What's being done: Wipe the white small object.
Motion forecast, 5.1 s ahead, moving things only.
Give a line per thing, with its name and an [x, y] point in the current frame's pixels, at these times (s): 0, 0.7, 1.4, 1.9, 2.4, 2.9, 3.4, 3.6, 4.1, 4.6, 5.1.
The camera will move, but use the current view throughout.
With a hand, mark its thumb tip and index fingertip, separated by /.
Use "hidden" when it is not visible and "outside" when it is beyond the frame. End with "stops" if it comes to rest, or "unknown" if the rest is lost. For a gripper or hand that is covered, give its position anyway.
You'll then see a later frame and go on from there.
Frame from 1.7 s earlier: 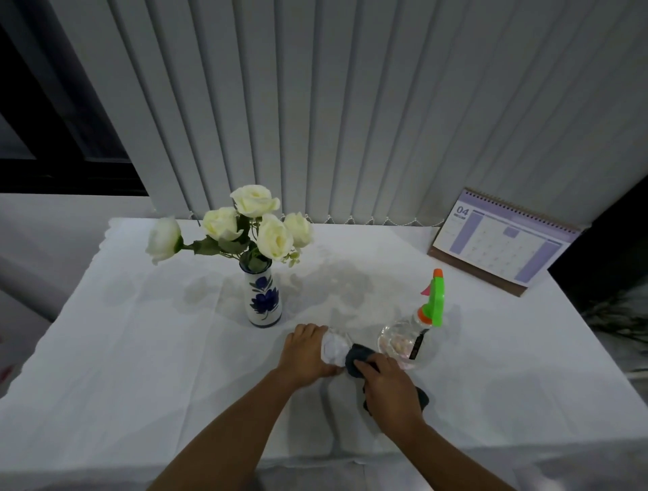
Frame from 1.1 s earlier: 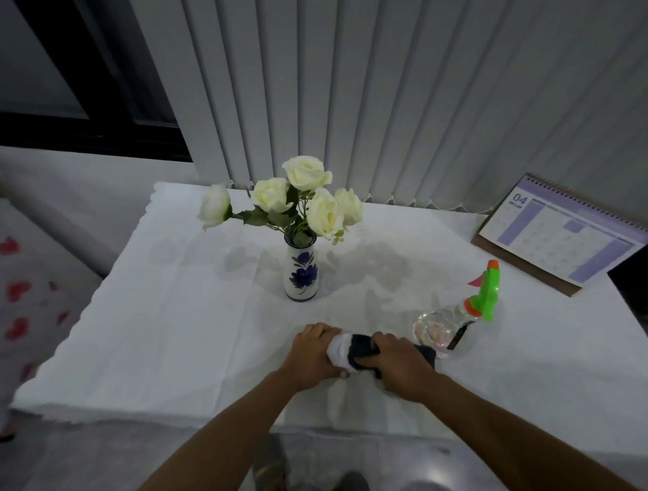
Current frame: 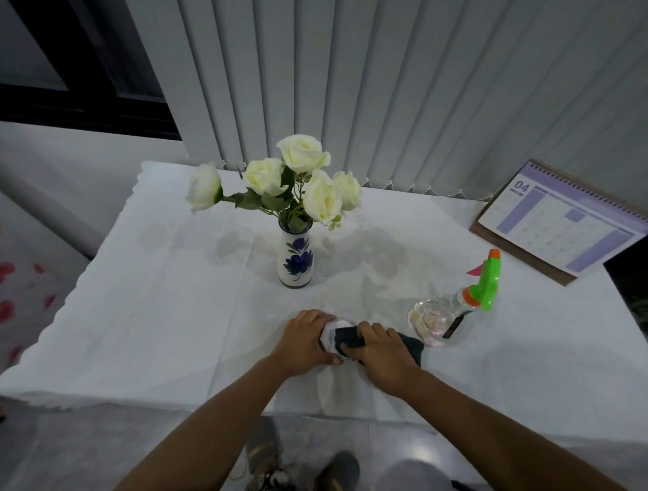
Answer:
small white octagonal dish: [335, 337] [337, 339] [337, 336] [342, 339] [342, 339] [335, 336] [341, 337] [340, 327] [334, 328] [324, 326] [327, 328]
dark rag: [367, 341] [368, 335] [370, 349] [368, 300] [376, 321] [372, 327] [397, 352] [391, 352] [396, 370] stops
clear spray bottle with green trigger head: [451, 310] [451, 310] [451, 310] [451, 310] [451, 310] [451, 310] [451, 310] [451, 310] [452, 311] [377, 334] [431, 296]
left hand: [344, 362]/[334, 315] [342, 361]/[336, 315] [339, 354]/[335, 313] [342, 358]/[334, 315] [342, 360]/[336, 313] [340, 361]/[333, 315] [342, 360]/[334, 316] [345, 348]/[330, 306] [333, 352]/[319, 311] [327, 347]/[311, 309] [329, 347]/[314, 308]
right hand: [359, 351]/[341, 338] [369, 341]/[354, 336] [358, 363]/[342, 352] [360, 318]/[338, 313] [365, 327]/[352, 325] [349, 344]/[335, 342] [371, 356]/[359, 346] [377, 356]/[373, 332] [442, 287]/[464, 277] [374, 345]/[377, 342] [416, 268]/[419, 260]

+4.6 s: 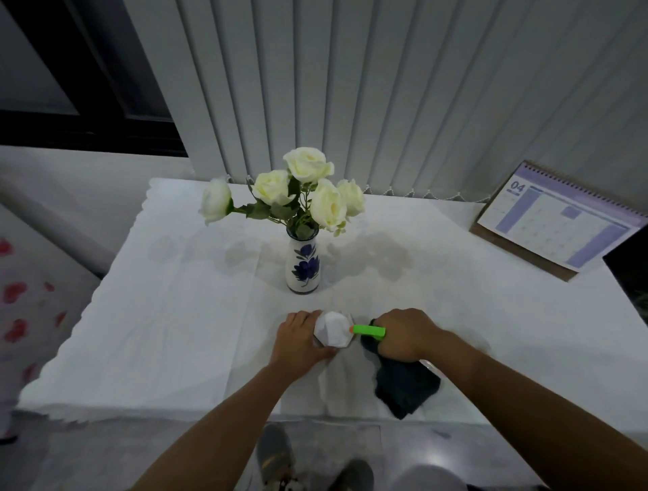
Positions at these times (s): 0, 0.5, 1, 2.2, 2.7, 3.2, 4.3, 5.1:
small white octagonal dish: [333, 329] [336, 331] [339, 332] [328, 344] [336, 349] [330, 333] [331, 345] [338, 347]
dark rag: [402, 377] [402, 377] [402, 377] [359, 348] [351, 305] [354, 346] [357, 328] [348, 301]
clear spray bottle with green trigger head: [385, 335] [435, 295] [447, 308] stops
left hand: [337, 350]/[319, 314] [338, 350]/[322, 313] [341, 356]/[324, 318] [333, 362]/[323, 322] [333, 362]/[323, 323] [326, 361]/[323, 322] [333, 366]/[324, 323] [334, 365]/[323, 326]
right hand: [383, 346]/[385, 343] [420, 269]/[422, 262] [437, 289]/[467, 287] [352, 358]/[348, 350] [352, 327]/[332, 323] [332, 364]/[320, 357] [350, 352]/[325, 346] [355, 322]/[335, 326]

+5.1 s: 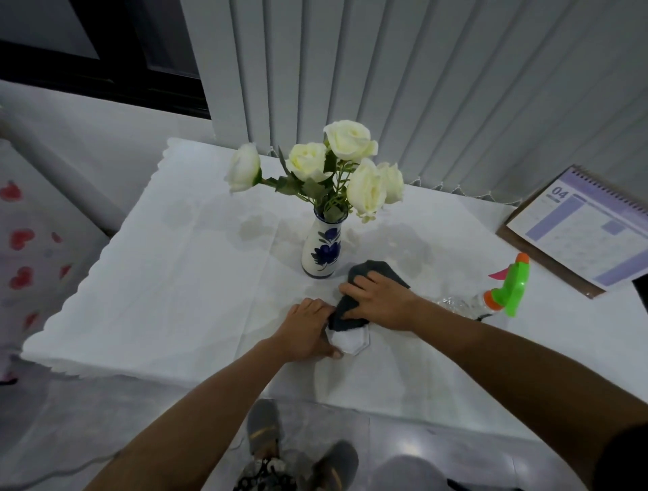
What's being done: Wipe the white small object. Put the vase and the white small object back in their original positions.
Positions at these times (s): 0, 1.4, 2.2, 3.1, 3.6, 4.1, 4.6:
small white octagonal dish: [348, 337] [342, 334] [297, 318] [346, 257] hidden hidden hidden
blue and white vase with white roses: [323, 244] [323, 244] [323, 244] [365, 209] [406, 180] stops
dark rag: [363, 291] [381, 337] [387, 340] [387, 340] [387, 340] hidden hidden
left hand: [343, 354]/[335, 313] [342, 355]/[339, 311] [299, 337]/[286, 292] [351, 267]/[336, 239] [394, 225]/[380, 206] [390, 217]/[378, 207] [387, 215]/[380, 200]
right hand: [370, 314]/[348, 315] [368, 344]/[359, 317] [334, 284]/[354, 254] [345, 219]/[369, 212] [388, 190]/[410, 181] [385, 188]/[408, 186] [383, 185]/[409, 186]

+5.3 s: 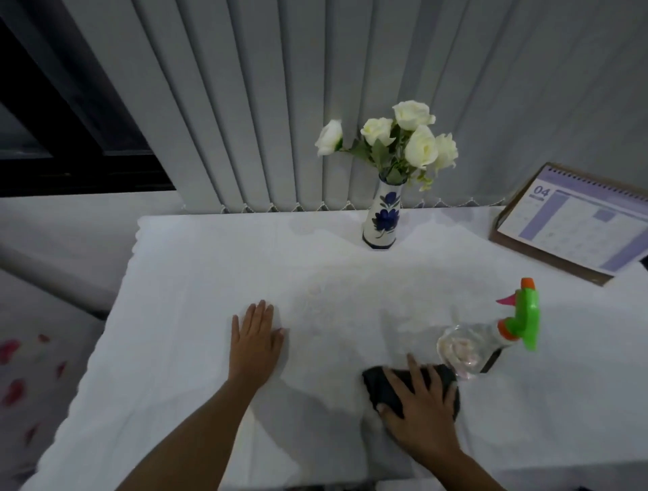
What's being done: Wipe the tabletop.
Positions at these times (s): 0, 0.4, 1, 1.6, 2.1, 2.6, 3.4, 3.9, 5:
dark rag: [405, 389] [343, 339] [349, 310] [367, 272] [354, 266] [371, 287] [384, 360] [390, 403] [370, 384]
left hand: [280, 328]/[269, 308] [262, 341]/[253, 314] [252, 344]/[250, 316] [258, 343]/[241, 315] [258, 342]/[241, 314] [257, 344]/[240, 315] [245, 374]/[229, 345] [239, 381]/[221, 354] [252, 369]/[237, 340]
right hand: [381, 403]/[384, 367] [323, 346]/[326, 329] [342, 311]/[346, 305] [359, 268]/[368, 267] [343, 267]/[351, 265] [357, 289]/[369, 284] [368, 380]/[383, 369] [380, 451]/[390, 426] [361, 426]/[374, 407]

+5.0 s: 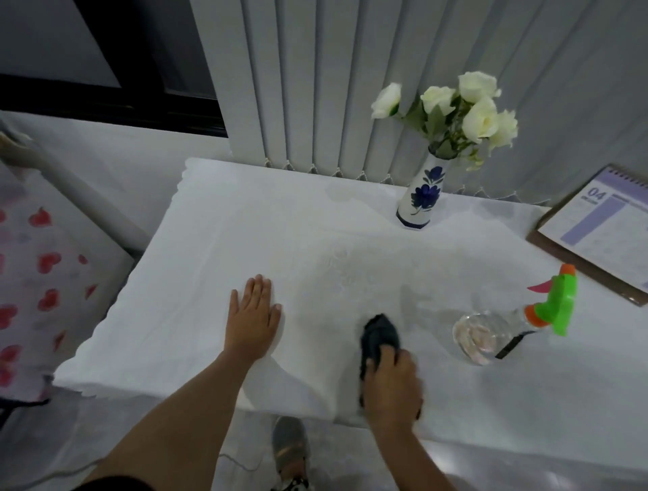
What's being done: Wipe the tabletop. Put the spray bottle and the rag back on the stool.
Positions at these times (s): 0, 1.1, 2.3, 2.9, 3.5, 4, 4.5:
dark rag: [379, 350] [416, 285] outside outside outside outside outside
clear spray bottle with green trigger head: [504, 330] [504, 330] [514, 326] outside outside outside outside
left hand: [274, 305]/[263, 280] [278, 306]/[263, 279] [538, 332]/[520, 317] outside outside outside outside
right hand: [367, 378]/[383, 364] [404, 288]/[430, 284] outside outside outside outside outside

